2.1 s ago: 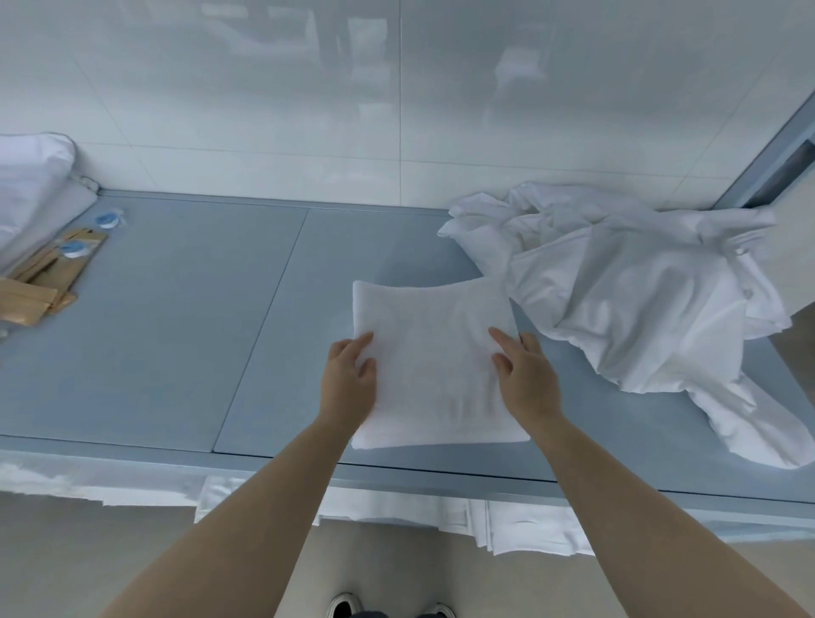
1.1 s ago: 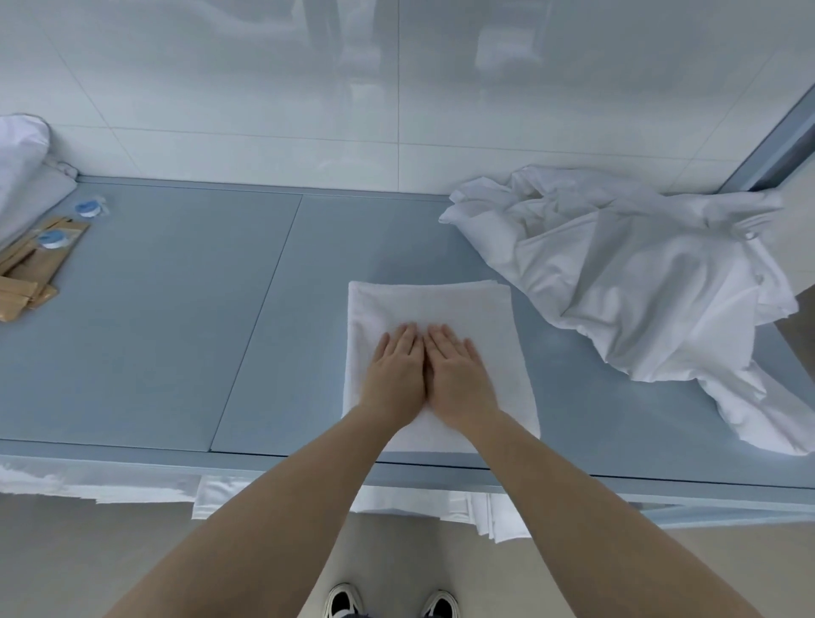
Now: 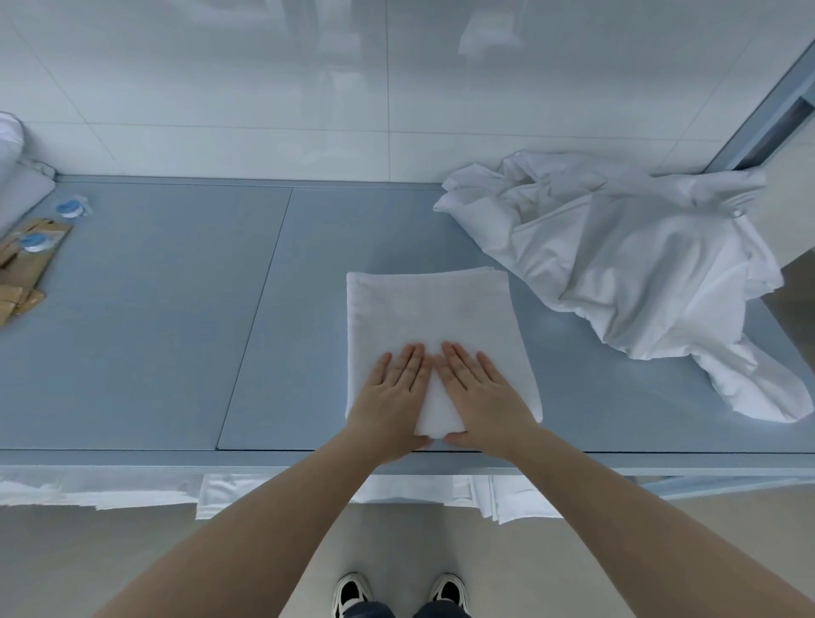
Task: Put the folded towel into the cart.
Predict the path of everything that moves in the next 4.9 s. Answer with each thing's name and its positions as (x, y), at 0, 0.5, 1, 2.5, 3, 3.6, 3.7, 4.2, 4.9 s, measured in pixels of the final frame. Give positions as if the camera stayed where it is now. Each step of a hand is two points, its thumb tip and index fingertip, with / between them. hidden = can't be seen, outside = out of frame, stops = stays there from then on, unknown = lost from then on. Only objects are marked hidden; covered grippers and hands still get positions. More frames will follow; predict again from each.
small folded white towel: (438, 352) (438, 352) (438, 352) (435, 384) (442, 419) (401, 510) (396, 524) (418, 616) outside
left hand: (438, 431)/(424, 349) (393, 428)/(385, 358) (423, 292)/(411, 261) (392, 352)/(367, 310) (388, 394)/(364, 352) (354, 453)/(336, 402) (350, 461)/(333, 410) (370, 509)/(362, 449) outside
right hand: (437, 429)/(442, 348) (474, 435)/(487, 360) (440, 289)/(441, 265) (474, 348)/(490, 312) (487, 395)/(503, 357) (469, 464)/(488, 420) (468, 472)/(486, 428) (503, 540)/(524, 487) outside

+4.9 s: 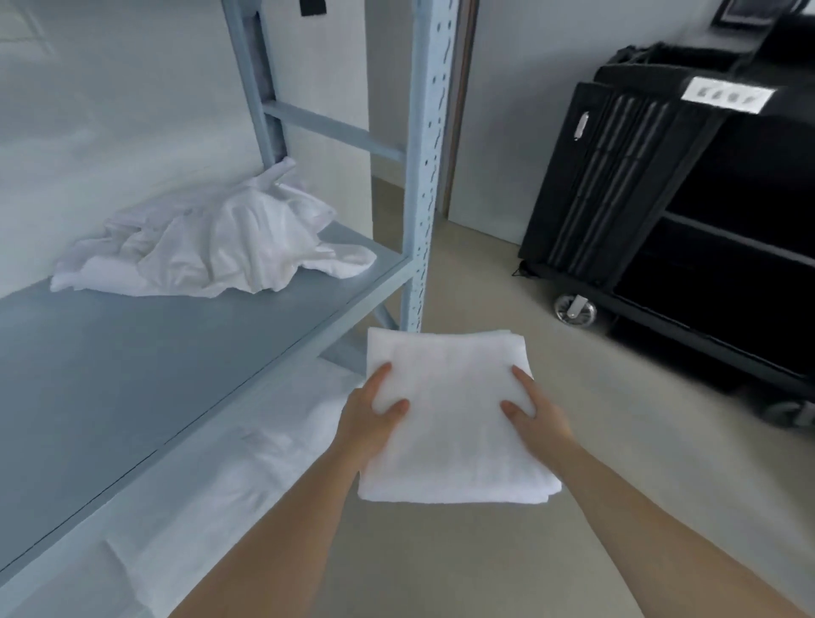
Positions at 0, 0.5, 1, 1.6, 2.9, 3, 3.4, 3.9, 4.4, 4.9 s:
small folded white towel: (453, 415) (721, 447) (792, 405) (780, 288) (750, 199) (745, 197) (733, 205) (736, 201) (739, 195) (736, 187)
left hand: (403, 395)/(388, 358) (663, 411)/(643, 370) (738, 370)/(725, 335) (740, 269)/(731, 246) (721, 193)/(721, 176) (718, 190)/(718, 174) (708, 197)/(708, 191) (727, 205)/(725, 198) (698, 223)/(725, 197) (710, 210)/(713, 193)
right hand: (503, 399)/(510, 364) (780, 450)/(796, 417) outside outside (777, 213)/(784, 197) (773, 209)/(781, 193) (756, 215)/(759, 206) (747, 211)/(752, 208) (734, 233)/(746, 204) (723, 216)/(740, 198)

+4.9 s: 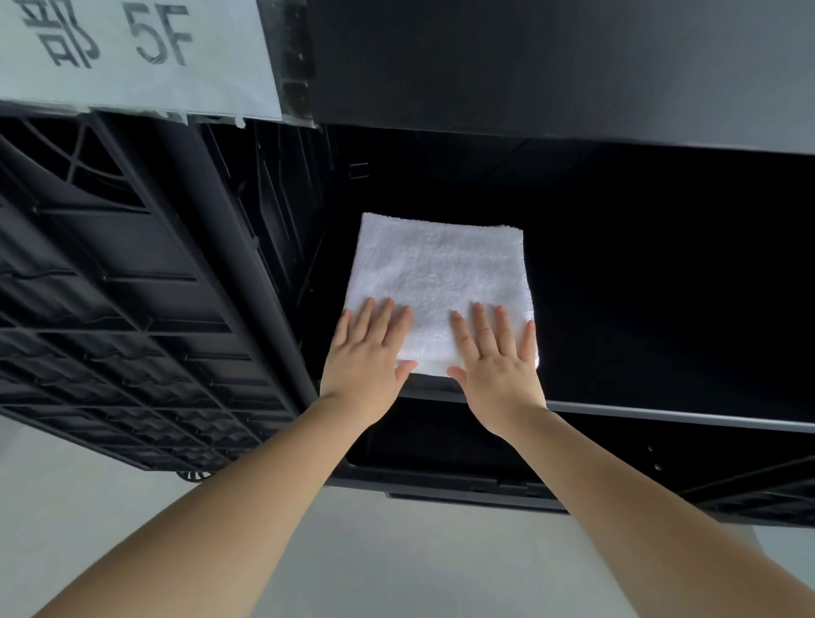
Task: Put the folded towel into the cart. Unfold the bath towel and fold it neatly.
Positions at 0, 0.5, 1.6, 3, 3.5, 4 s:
small folded white towel: (441, 293) (430, 282) (495, 345) hidden hidden hidden
left hand: (415, 352)/(404, 298) (400, 346)/(389, 289) outside unknown
right hand: (448, 359)/(464, 305) (461, 362)/(467, 311) outside/(422, 549) unknown

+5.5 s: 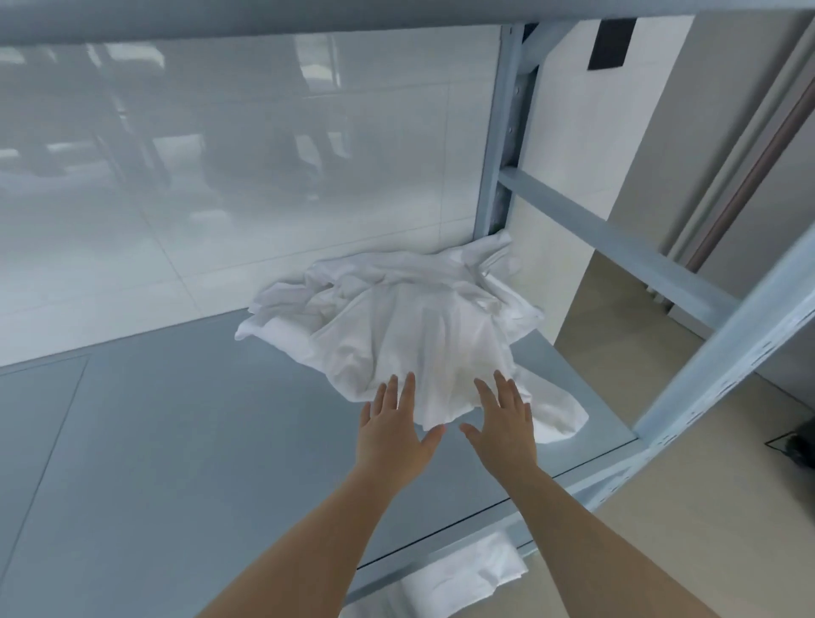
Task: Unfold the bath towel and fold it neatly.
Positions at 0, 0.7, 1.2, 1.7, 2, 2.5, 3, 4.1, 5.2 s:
large white bath towel: (407, 338) (411, 337) (358, 365) (229, 463) (213, 477) (218, 527) (235, 519) (239, 523) (230, 469)
left hand: (441, 417)/(404, 365) (403, 381)/(418, 343) (245, 418)/(273, 370) outside outside (122, 521)/(90, 458) outside/(86, 552) (101, 580)/(68, 535) outside
right hand: (464, 418)/(480, 375) (496, 393)/(491, 381) (374, 428)/(376, 402) (160, 588)/(163, 565) outside (136, 542)/(186, 457) (180, 582)/(218, 533) (223, 530)/(218, 495) (70, 524)/(76, 467)

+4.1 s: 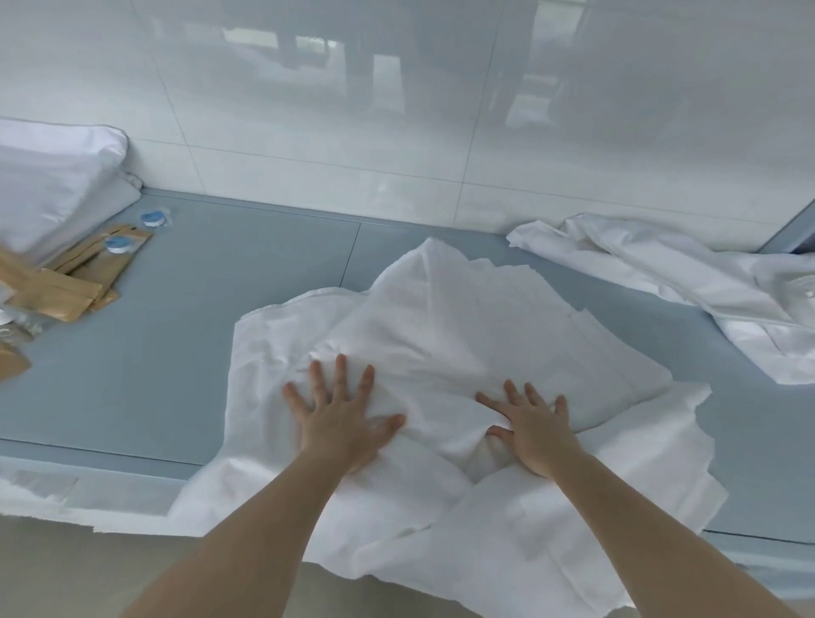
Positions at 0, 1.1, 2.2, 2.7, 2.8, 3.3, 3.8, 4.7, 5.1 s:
large white bath towel: (458, 420) (437, 365) (383, 361) (356, 358) (352, 357) (333, 354) (358, 350) (369, 369) (362, 375)
left hand: (399, 409)/(367, 361) (298, 316)/(271, 300) (309, 327)/(283, 299) (276, 340)/(246, 309) (273, 338)/(246, 305) (273, 302)/(255, 279) (371, 334)/(340, 299) (369, 333)/(349, 304) (338, 368)/(318, 330)
right hand: (485, 420)/(478, 388) (367, 353)/(377, 310) (367, 338)/(366, 306) (346, 353)/(353, 313) (343, 355)/(351, 315) (333, 320)/(343, 289) (430, 287)/(439, 269) (383, 364)/(394, 336) (371, 366)/(389, 338)

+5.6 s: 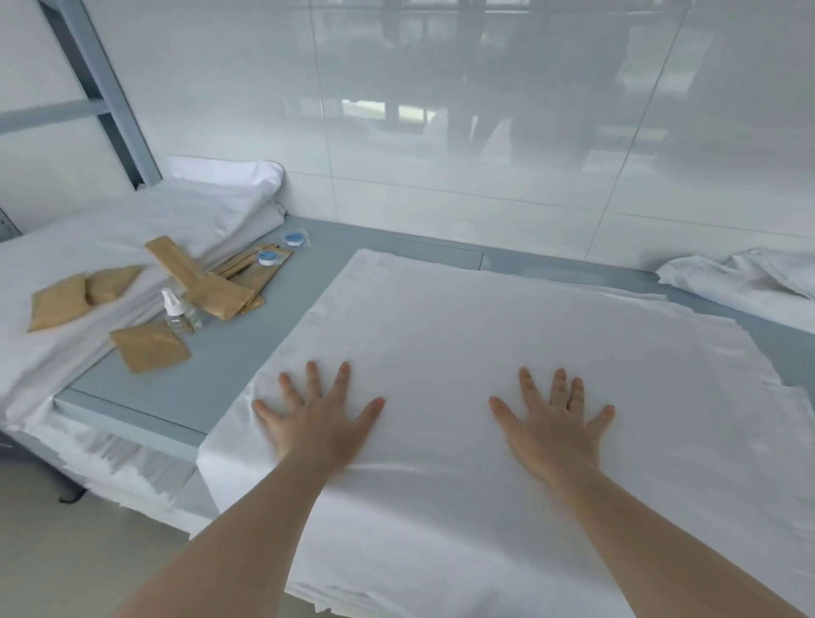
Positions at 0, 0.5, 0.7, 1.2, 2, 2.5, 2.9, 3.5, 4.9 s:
large white bath towel: (497, 414) (476, 377) (463, 361) (438, 356) (422, 369) (431, 391) (471, 399) (467, 403) (467, 385)
left hand: (378, 393)/(342, 357) (373, 359)/(340, 328) (372, 340)/(341, 312) (373, 324)/(343, 300) (299, 386)/(299, 355) (296, 412)/(262, 369) (445, 460)/(426, 403) (499, 492)/(473, 422) (443, 350)/(426, 321)
right hand: (498, 398)/(526, 366) (481, 363)/(509, 336) (475, 344)/(501, 320) (427, 347)/(441, 321) (367, 362)/(379, 338) (415, 421)/(442, 383) (502, 450)/(529, 411) (562, 495)/(585, 454) (457, 387)/(468, 360)

